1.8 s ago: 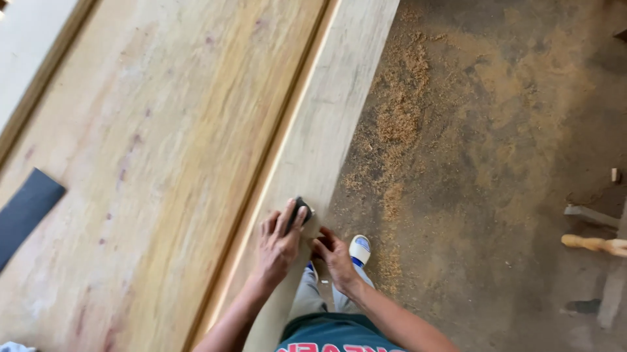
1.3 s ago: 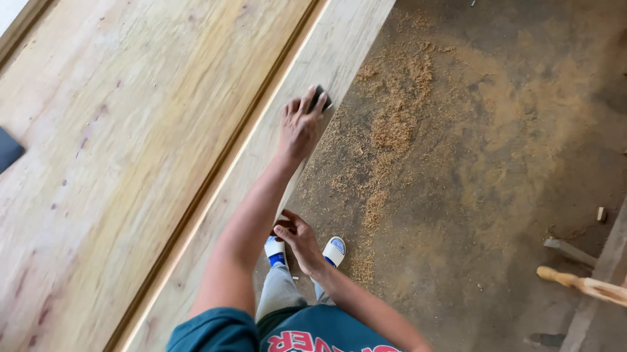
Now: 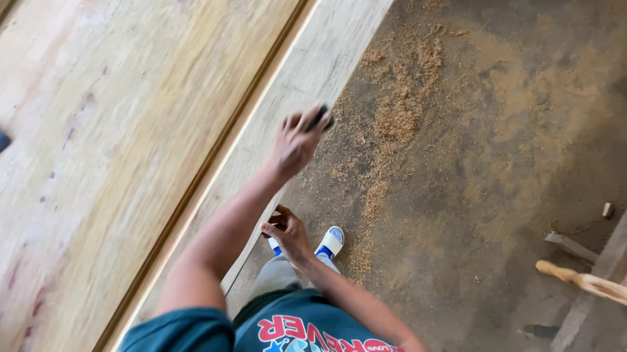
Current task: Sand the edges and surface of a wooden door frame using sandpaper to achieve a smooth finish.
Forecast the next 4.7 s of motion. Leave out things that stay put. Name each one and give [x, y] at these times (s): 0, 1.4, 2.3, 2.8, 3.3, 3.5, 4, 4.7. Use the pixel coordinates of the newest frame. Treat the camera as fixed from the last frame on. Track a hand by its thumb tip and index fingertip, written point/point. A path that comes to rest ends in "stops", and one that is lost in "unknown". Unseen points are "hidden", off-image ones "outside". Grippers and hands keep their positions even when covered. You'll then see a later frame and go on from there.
small sanding block wrapped in black sandpaper: [320, 119] [281, 157] [295, 107] [234, 191] [290, 74] [251, 154] [297, 51] [305, 41]
left hand: [325, 128]/[333, 115] [281, 171]/[291, 154] [298, 121]/[304, 102] [235, 203]/[240, 187] [291, 84]/[295, 68] [253, 166]/[258, 148] [297, 67]/[301, 45] [306, 50]/[308, 32]
right hand: [262, 224]/[272, 208] [263, 224]/[273, 206] [268, 218]/[277, 202] [280, 201]/[286, 193] [274, 199]/[281, 184] [274, 197]/[283, 187] [275, 194]/[285, 185] [276, 200]/[282, 186]

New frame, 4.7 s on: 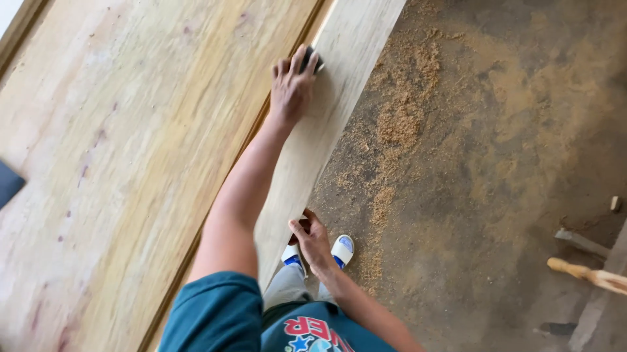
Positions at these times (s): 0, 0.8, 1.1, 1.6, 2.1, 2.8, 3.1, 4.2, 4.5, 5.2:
small sanding block wrapped in black sandpaper: [311, 62] [325, 56] [293, 176] [351, 68] [339, 147] [306, 199] [346, 98] [328, 158] [339, 126] [348, 102]
left hand: [312, 71]/[314, 53] [324, 74]/[330, 54] [294, 190]/[301, 172] [352, 80]/[356, 63] [346, 154]/[355, 145] [305, 209]/[315, 198] [353, 111]/[358, 94] [328, 173]/[337, 154] [341, 140]/[348, 121] [349, 114]/[358, 97]
right hand: [292, 224]/[296, 208] [291, 220]/[299, 209] [290, 225]/[295, 214] [295, 225]/[297, 211] [275, 264]/[283, 247] [279, 248]/[287, 242] [288, 253]/[286, 244] [311, 205]/[319, 181] [307, 199]/[318, 177] [322, 168]/[326, 153]

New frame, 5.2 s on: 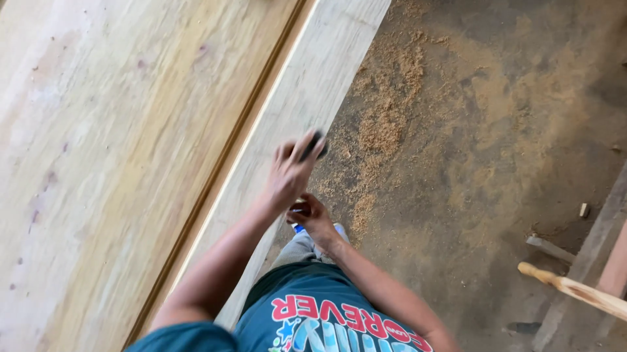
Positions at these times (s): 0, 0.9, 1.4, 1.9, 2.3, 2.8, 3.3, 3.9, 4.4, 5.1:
small sanding block wrapped in black sandpaper: [315, 147] [317, 144] [342, 81] [354, 53] [318, 135] [359, 42] [334, 98] [311, 151] [341, 78] [364, 63]
left hand: [317, 158]/[325, 142] [318, 161]/[325, 139] [345, 93]/[352, 74] [358, 64]/[367, 48] [319, 147]/[329, 129] [358, 57]/[365, 37] [335, 111]/[343, 94] [311, 162]/[319, 145] [345, 88]/[351, 68] [363, 72]/[375, 55]
right hand: [287, 214]/[294, 194] [299, 212]/[293, 208] [281, 211]/[281, 197] [287, 201]/[289, 184] [290, 199]/[292, 184] [294, 194]/[290, 183] [289, 201]/[293, 184] [292, 200]/[294, 182] [295, 199]/[293, 183] [307, 202]/[304, 188]

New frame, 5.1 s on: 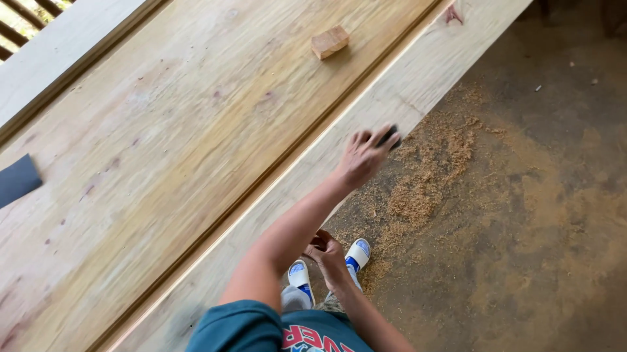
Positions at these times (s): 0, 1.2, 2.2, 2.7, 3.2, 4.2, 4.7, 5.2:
small sanding block wrapped in black sandpaper: [389, 139] [346, 161] [360, 149] [368, 131] [335, 175] [355, 127] [316, 176] [331, 168]
left hand: [387, 147]/[400, 135] [343, 173]/[354, 158] [358, 161]/[368, 147] [369, 142]/[378, 128] [336, 186]/[343, 172] [352, 138]/[363, 123] [316, 186]/[323, 172] [329, 178]/[338, 165]
right hand: [304, 247]/[306, 233] [377, 182]/[378, 161] [370, 176]/[383, 165] [369, 180]/[384, 171] [363, 177]/[377, 164] [361, 183]/[376, 171] [371, 177]/[381, 167] [381, 179]/[386, 164]

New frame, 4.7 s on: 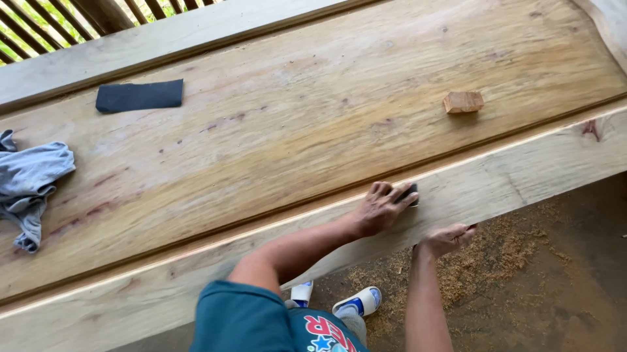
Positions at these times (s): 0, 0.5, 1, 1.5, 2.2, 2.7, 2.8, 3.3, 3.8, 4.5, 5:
small sanding block wrapped in black sandpaper: [408, 196] [422, 195] [471, 173] [382, 179] [398, 181] [419, 175] [402, 182] [476, 155] [475, 156] [469, 164] [423, 185]
left hand: [403, 205]/[416, 195] [416, 204]/[430, 196] [470, 191]/[483, 176] [376, 188]/[388, 179] [393, 189]/[408, 181] [409, 186]/[428, 175] [393, 191]/[409, 182] [467, 168]/[486, 155] [467, 168]/[486, 156] [460, 176]/[479, 165] [415, 193]/[429, 185]
right hand: [462, 220]/[473, 216] [469, 227]/[478, 216] [471, 236]/[453, 211] [450, 202]/[466, 201] [450, 207]/[464, 205] [452, 210]/[466, 208] [453, 210]/[466, 206] [457, 211]/[471, 208] [460, 214]/[475, 209] stops

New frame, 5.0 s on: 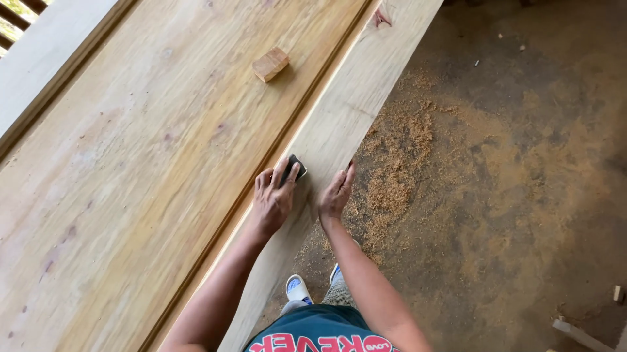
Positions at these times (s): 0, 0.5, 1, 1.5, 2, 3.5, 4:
small sanding block wrapped in black sandpaper: [294, 170] [341, 89] [340, 127] [324, 174] [393, 97] [394, 106] [350, 164]
left hand: [293, 182]/[298, 167] [341, 104]/[346, 83] [342, 140]/[349, 122] [322, 186]/[332, 170] [387, 110]/[401, 93] [394, 119]/[406, 101] [350, 176]/[358, 161]
right hand: [340, 172]/[349, 159] [347, 170]/[354, 158] [348, 170]/[354, 155] [346, 172]/[339, 159] [336, 198]/[327, 189] [316, 223]/[335, 191] [316, 215]/[324, 202]

